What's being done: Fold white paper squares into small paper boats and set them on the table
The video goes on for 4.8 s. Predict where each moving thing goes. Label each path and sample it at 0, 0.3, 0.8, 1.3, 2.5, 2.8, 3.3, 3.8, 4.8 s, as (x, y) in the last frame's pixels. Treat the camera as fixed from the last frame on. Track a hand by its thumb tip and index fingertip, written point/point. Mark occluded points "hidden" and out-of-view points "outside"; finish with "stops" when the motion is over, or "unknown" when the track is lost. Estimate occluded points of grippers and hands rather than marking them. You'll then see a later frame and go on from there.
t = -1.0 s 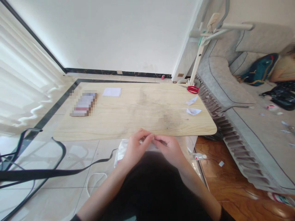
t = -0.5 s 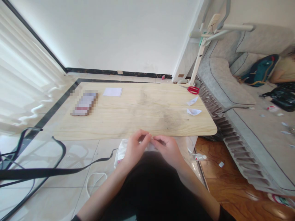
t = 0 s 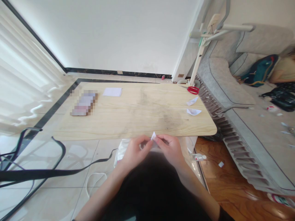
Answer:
folded white paper: (153, 139) (154, 139) (154, 142) (154, 142) (158, 147) (157, 145) (156, 142) (153, 138) (154, 137)
left hand: (152, 141)/(153, 146) (153, 141)/(153, 147) (152, 143)/(149, 150) (153, 145)/(148, 156) (155, 146)/(150, 158) (154, 144)/(150, 156) (153, 141)/(152, 153) (150, 137)/(150, 138) (155, 139)/(156, 135)
right hand: (154, 138)/(151, 141) (155, 138)/(152, 142) (152, 141)/(152, 144) (153, 140)/(156, 148) (159, 136)/(164, 146) (158, 135)/(160, 145) (156, 138)/(158, 149) (156, 136)/(154, 146) (156, 136)/(154, 134)

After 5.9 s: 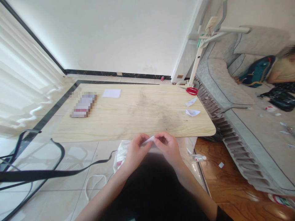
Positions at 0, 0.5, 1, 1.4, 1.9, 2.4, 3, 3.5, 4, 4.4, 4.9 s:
folded white paper: (150, 141) (150, 141) (150, 139) (149, 136) (149, 137) (145, 132) (147, 134) (150, 135) (152, 135) stops
left hand: (153, 141)/(151, 141) (154, 141)/(152, 144) (148, 137)/(147, 140) (146, 137)/(144, 139) (147, 137)/(144, 139) (145, 137)/(143, 137) (145, 137)/(143, 138) (148, 139)/(149, 138) stops
right hand: (154, 139)/(154, 139) (154, 139)/(154, 139) (154, 146)/(152, 135) (153, 143)/(153, 136) (151, 142)/(149, 142) (152, 141)/(150, 133) (151, 139)/(152, 137) (154, 136)/(154, 137) (154, 138)/(155, 139) (152, 139)/(153, 140) (153, 139)/(152, 140)

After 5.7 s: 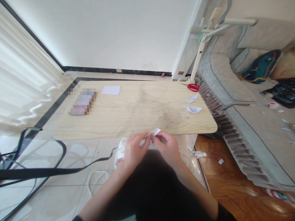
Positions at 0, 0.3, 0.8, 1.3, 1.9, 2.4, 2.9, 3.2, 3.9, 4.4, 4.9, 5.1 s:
folded white paper: (153, 133) (151, 132) (148, 131) (154, 136) (151, 135) (153, 136) (152, 135) (152, 135) (151, 138) stops
left hand: (149, 136)/(150, 134) (148, 135)/(150, 133) (147, 135)/(148, 134) (152, 138)/(153, 134) (150, 134)/(151, 143) (150, 136)/(151, 144) (150, 136)/(149, 145) (148, 135)/(150, 145) (154, 141)/(152, 145) (153, 140)/(152, 147) (154, 141)/(154, 146) (152, 138)/(153, 145)
right hand: (153, 138)/(151, 136) (152, 139)/(149, 135) (154, 140)/(150, 135) (155, 136)/(155, 136) (156, 134)/(157, 139) (153, 138)/(152, 143) (155, 136)/(154, 144) (156, 135)/(154, 144) (155, 139)/(154, 145) (156, 139)/(154, 142) (154, 139)/(154, 144) (155, 138)/(157, 144)

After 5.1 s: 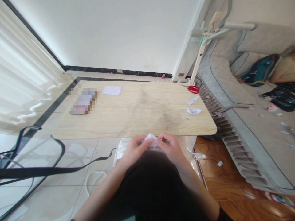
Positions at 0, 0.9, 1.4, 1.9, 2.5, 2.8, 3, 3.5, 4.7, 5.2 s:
folded white paper: (151, 139) (154, 140) (154, 144) (153, 139) (156, 137) (156, 135) (155, 135) (153, 138) (152, 136) (149, 134)
left hand: (152, 139)/(153, 146) (156, 141)/(155, 147) (156, 146)/(155, 153) (154, 141)/(153, 150) (152, 139)/(152, 150) (153, 138)/(152, 146) (150, 136)/(150, 144) (150, 136)/(150, 146) (154, 141)/(156, 133) (148, 134)/(147, 136)
right hand: (156, 139)/(157, 145) (157, 139)/(162, 148) (156, 137)/(158, 144) (155, 140)/(155, 144) (155, 140)/(156, 142) (156, 137)/(157, 140) (157, 136)/(156, 141) (157, 138)/(158, 149) (153, 143)/(152, 141) (153, 141)/(151, 137)

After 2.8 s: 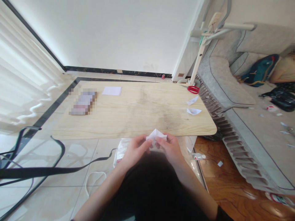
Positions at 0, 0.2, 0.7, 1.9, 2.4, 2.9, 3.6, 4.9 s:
folded white paper: (156, 136) (155, 135) (152, 138) (152, 137) (149, 134) (151, 136) (153, 136) (153, 138)
left hand: (152, 139)/(152, 146) (150, 137)/(150, 144) (150, 137)/(149, 146) (154, 141)/(156, 134) (148, 134)/(146, 136) (149, 136)/(148, 135) (153, 138)/(152, 137) (153, 137)/(153, 146)
right hand: (156, 138)/(157, 141) (157, 136)/(156, 142) (157, 139)/(157, 149) (152, 143)/(151, 141) (153, 141)/(151, 137) (154, 144)/(152, 140) (157, 139)/(158, 132) (156, 136)/(155, 141)

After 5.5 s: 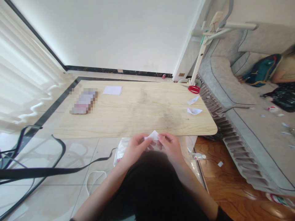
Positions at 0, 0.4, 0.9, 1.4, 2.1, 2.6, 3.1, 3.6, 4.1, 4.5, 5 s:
left hand: (153, 138)/(155, 142) (153, 137)/(152, 143) (152, 135)/(153, 143) (152, 137)/(153, 145) (151, 137)/(151, 145) (152, 136)/(151, 145) (150, 134)/(150, 143) (153, 139)/(151, 152) (150, 137)/(151, 148) (147, 135)/(148, 152) (147, 136)/(149, 152)
right hand: (158, 135)/(157, 141) (154, 139)/(153, 143) (156, 137)/(156, 144) (156, 137)/(156, 144) (156, 137)/(155, 145) stops

